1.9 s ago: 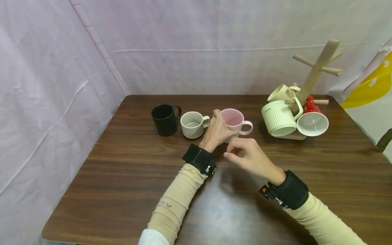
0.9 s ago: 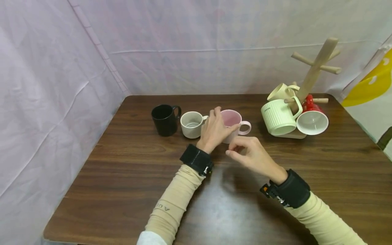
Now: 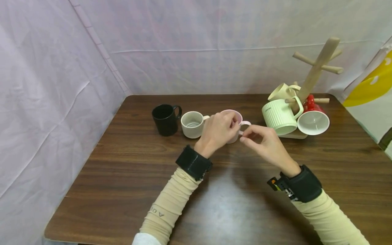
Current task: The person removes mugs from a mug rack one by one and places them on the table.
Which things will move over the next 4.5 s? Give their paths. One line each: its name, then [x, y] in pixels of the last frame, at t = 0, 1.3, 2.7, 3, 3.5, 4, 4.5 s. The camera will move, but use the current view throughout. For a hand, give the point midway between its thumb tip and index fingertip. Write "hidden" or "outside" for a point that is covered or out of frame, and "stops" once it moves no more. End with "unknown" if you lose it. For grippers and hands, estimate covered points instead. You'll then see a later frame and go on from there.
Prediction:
left hand: [235, 122] [240, 126] [249, 143] [253, 148] [261, 157] [266, 163] [266, 165]
right hand: [240, 139] [246, 136] [264, 126] [281, 118] [295, 110] [302, 106] [297, 106]

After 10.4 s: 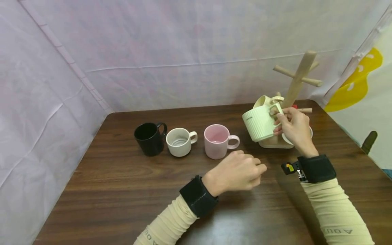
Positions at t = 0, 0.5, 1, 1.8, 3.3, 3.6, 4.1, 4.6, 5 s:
pale green ribbed mug: [260, 124] [258, 125] [256, 126] [253, 122] [236, 121] [230, 123] [222, 128] [220, 129] [219, 129]
left hand: [255, 173] [251, 168] [249, 165] [244, 155] [216, 126] stops
right hand: [275, 113] [274, 114] [274, 117] [273, 120] [259, 124] [253, 126] [248, 131] [246, 132] [243, 132]

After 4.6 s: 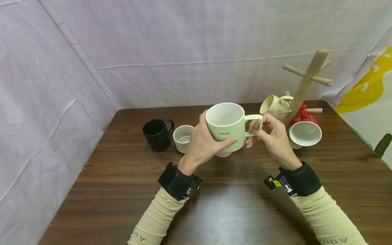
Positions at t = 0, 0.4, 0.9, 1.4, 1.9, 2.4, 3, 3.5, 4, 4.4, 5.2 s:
pale green ribbed mug: [227, 127] [226, 127] [217, 127] [199, 130] [180, 136] [165, 147] [158, 153] [155, 155] [154, 155] [151, 156] [150, 157]
left hand: [222, 125] [222, 125] [213, 124] [195, 128] [177, 135] [162, 146] [154, 153] [152, 153] [150, 153] [147, 155] [145, 158]

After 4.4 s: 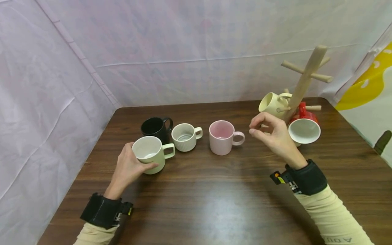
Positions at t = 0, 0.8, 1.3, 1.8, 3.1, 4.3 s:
left hand: [146, 153] [143, 157] [143, 157] [142, 142] [194, 141] [242, 177]
right hand: [249, 129] [252, 129] [253, 129] [255, 129] [263, 125] [320, 116]

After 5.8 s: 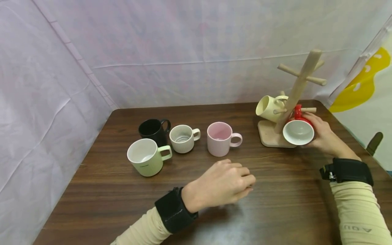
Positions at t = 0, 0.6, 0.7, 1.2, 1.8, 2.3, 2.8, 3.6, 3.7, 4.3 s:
red mug with white interior: [298, 127] [297, 128] [297, 128] [297, 128] [299, 126] [304, 125] [312, 124] [326, 123] [325, 123] [320, 121]
left hand: [248, 186] [248, 185] [248, 185] [248, 185] [248, 185] [247, 186] [247, 184] [244, 184] [244, 183] [240, 178]
right hand: [298, 132] [296, 132] [296, 132] [297, 131] [301, 128] [305, 128] [309, 127] [325, 120] [324, 120] [318, 120]

